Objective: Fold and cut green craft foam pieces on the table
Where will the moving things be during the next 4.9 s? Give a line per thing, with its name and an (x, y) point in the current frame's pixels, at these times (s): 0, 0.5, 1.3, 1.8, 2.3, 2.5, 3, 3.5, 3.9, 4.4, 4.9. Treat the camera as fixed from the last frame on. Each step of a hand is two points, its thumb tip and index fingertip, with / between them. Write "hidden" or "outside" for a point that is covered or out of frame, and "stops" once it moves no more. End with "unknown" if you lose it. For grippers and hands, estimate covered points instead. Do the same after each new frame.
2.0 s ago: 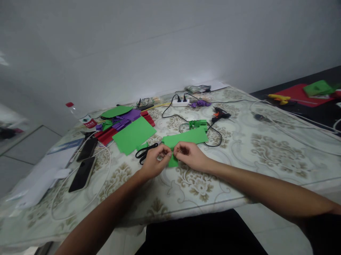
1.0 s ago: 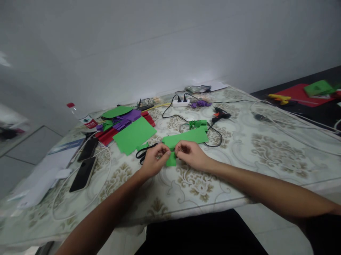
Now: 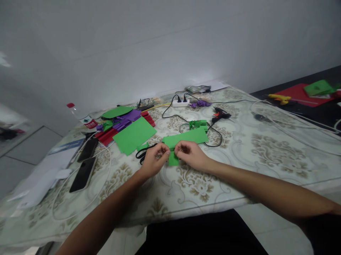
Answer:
small green foam strip: (173, 156) (171, 154) (172, 151) (170, 150) (168, 149) (169, 149) (170, 149) (172, 150) (175, 151) (172, 150) (172, 150)
left hand: (169, 151)/(168, 154) (167, 147)/(165, 150) (169, 150)/(168, 151) (167, 145)/(164, 149) (164, 143)/(161, 147) (165, 143)/(162, 147) (173, 149)/(168, 150) (172, 151)/(170, 148) stops
right hand: (176, 153)/(176, 154) (177, 156)/(171, 148) (172, 150)/(177, 153) (170, 157)/(176, 157) (170, 159)/(177, 159) (170, 158)/(177, 158) (172, 154)/(173, 150) (173, 152)/(174, 147) (175, 148)/(175, 147) (174, 152)/(172, 146) (172, 153)/(171, 148)

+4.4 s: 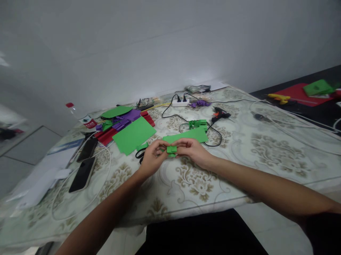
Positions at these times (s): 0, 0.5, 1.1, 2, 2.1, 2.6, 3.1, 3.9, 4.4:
left hand: (170, 151)/(169, 146) (170, 151)/(169, 147) (171, 150)/(167, 148) (171, 150)/(167, 151) (171, 151)/(167, 150) (171, 150)/(168, 146) (170, 150)/(165, 142) (168, 146)/(166, 151) (168, 147)/(167, 153)
right hand: (173, 152)/(172, 146) (171, 153)/(171, 147) (172, 149)/(172, 148) (173, 144)/(174, 151) (173, 143)/(174, 151) (172, 145)/(171, 152) (173, 142)/(171, 152) (170, 155)/(171, 153) (172, 152)/(170, 153)

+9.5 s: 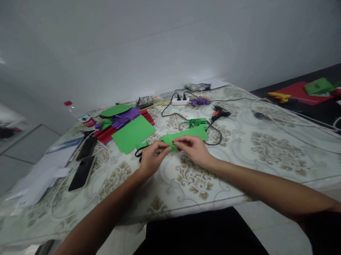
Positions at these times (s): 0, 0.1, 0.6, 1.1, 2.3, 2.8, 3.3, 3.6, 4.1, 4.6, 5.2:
right hand: (173, 144)/(172, 143) (173, 144)/(173, 143) (174, 144)/(173, 144) (172, 149)/(172, 143) (172, 148)/(173, 145) (173, 147)/(175, 144) (173, 147)/(174, 144) (172, 147)/(173, 146) (172, 148)/(174, 147) (173, 148)/(180, 143) (172, 149)/(178, 141)

